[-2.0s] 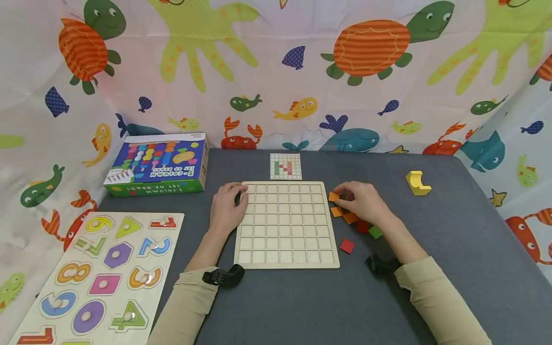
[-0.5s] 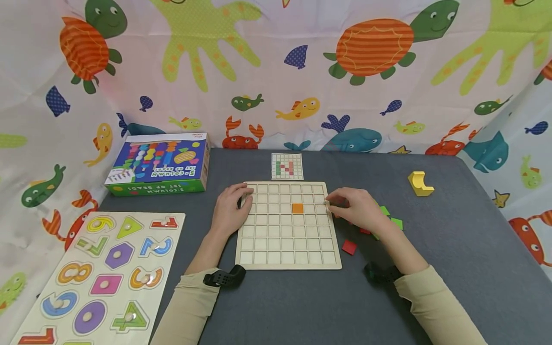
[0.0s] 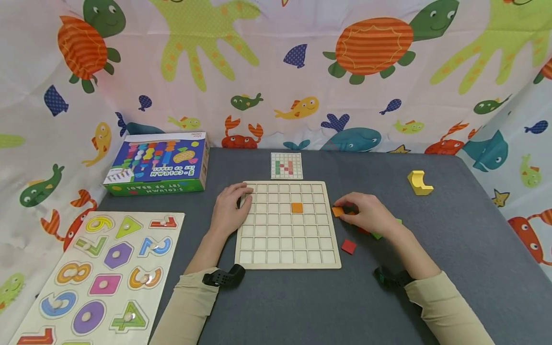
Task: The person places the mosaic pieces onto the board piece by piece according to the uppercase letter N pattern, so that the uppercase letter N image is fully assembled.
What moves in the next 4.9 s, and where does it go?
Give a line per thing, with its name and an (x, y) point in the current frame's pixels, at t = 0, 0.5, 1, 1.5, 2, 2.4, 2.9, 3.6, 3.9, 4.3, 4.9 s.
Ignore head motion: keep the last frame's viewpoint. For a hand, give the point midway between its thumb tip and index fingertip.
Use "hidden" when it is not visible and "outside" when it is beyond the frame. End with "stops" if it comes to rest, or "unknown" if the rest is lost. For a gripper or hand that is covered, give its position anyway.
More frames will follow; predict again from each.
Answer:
orange square tile: (338, 211) (323, 210) (299, 218) stops
orange square tile: (352, 217) (352, 217) (352, 217) (352, 217) (352, 217) (352, 217) (351, 218) (305, 227) (300, 228) stops
right hand: (338, 210) (323, 210) (300, 218) (298, 218) (329, 214) (344, 216) (349, 217) (305, 228) (301, 229) (299, 230) (312, 229)

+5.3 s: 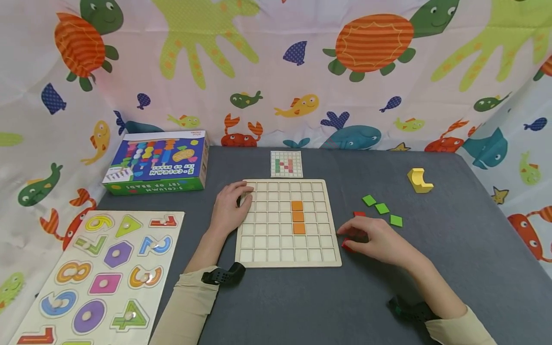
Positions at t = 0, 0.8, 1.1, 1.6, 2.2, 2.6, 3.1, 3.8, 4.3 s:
red square tile: (347, 246) (349, 244) (333, 240) (303, 240) stops
red square tile: (363, 226) (363, 226) (363, 226) (363, 226) (363, 226) (363, 226) (363, 226) (351, 227) (315, 226)
right hand: (343, 238) (353, 245) (338, 242) (309, 242) (306, 241) (345, 228) (365, 227) (351, 227) (318, 227)

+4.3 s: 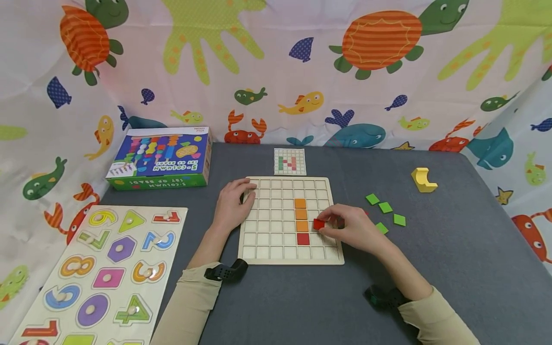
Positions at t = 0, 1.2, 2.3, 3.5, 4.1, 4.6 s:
red square tile: (318, 224) (289, 225) stops
red square tile: (363, 214) (363, 214) (360, 215) (291, 214) (277, 214) (277, 215)
right hand: (321, 225) (291, 226) (361, 215) (291, 214) (278, 214) (305, 203)

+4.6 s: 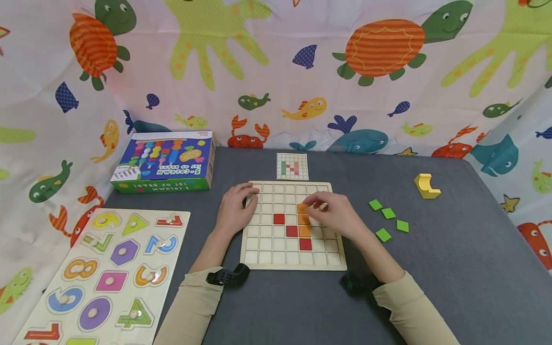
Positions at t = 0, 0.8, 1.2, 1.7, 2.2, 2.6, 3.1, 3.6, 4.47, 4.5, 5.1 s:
green square tile: (375, 204) (376, 204) (369, 203) (338, 202) (287, 204) (269, 207) stops
green square tile: (388, 213) (388, 213) (388, 213) (388, 213) (388, 213) (388, 213) (388, 213) (388, 213) (386, 213) (386, 213) (369, 208)
right hand: (307, 208) (375, 203) (369, 203) (340, 200) (289, 205) (271, 207) (274, 207) (321, 205) (387, 214) (387, 214) (371, 209)

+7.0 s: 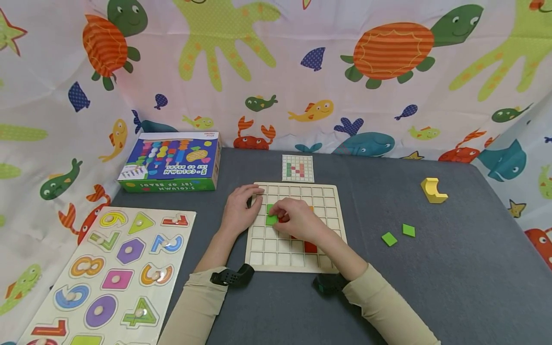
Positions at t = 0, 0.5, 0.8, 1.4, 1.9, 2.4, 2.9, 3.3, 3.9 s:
green square tile: (389, 239) (389, 239) (389, 239) (390, 239) (391, 239) (387, 237) (348, 227) (312, 227) (277, 232)
right hand: (274, 220) (286, 217) (311, 214) (360, 223) (389, 236) (386, 236) (349, 228) (312, 229) (278, 233)

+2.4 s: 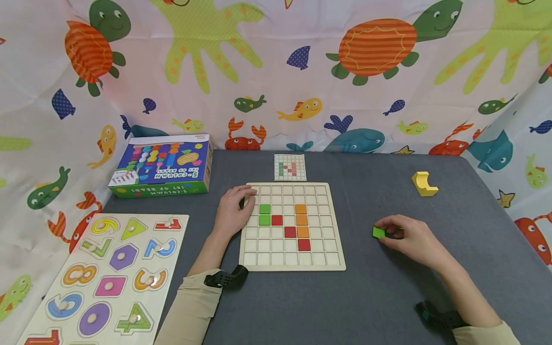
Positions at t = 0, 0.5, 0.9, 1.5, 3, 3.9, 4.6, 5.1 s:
green square tile: (379, 232) (340, 224) (304, 226) (269, 231) (264, 232) stops
green square tile: (400, 225) (400, 225) (400, 225) (400, 225) (400, 225) (398, 222) (343, 215) (300, 225)
right hand: (378, 231) (341, 225) (304, 227) (271, 233) (347, 221) (396, 222) (343, 214) (301, 225)

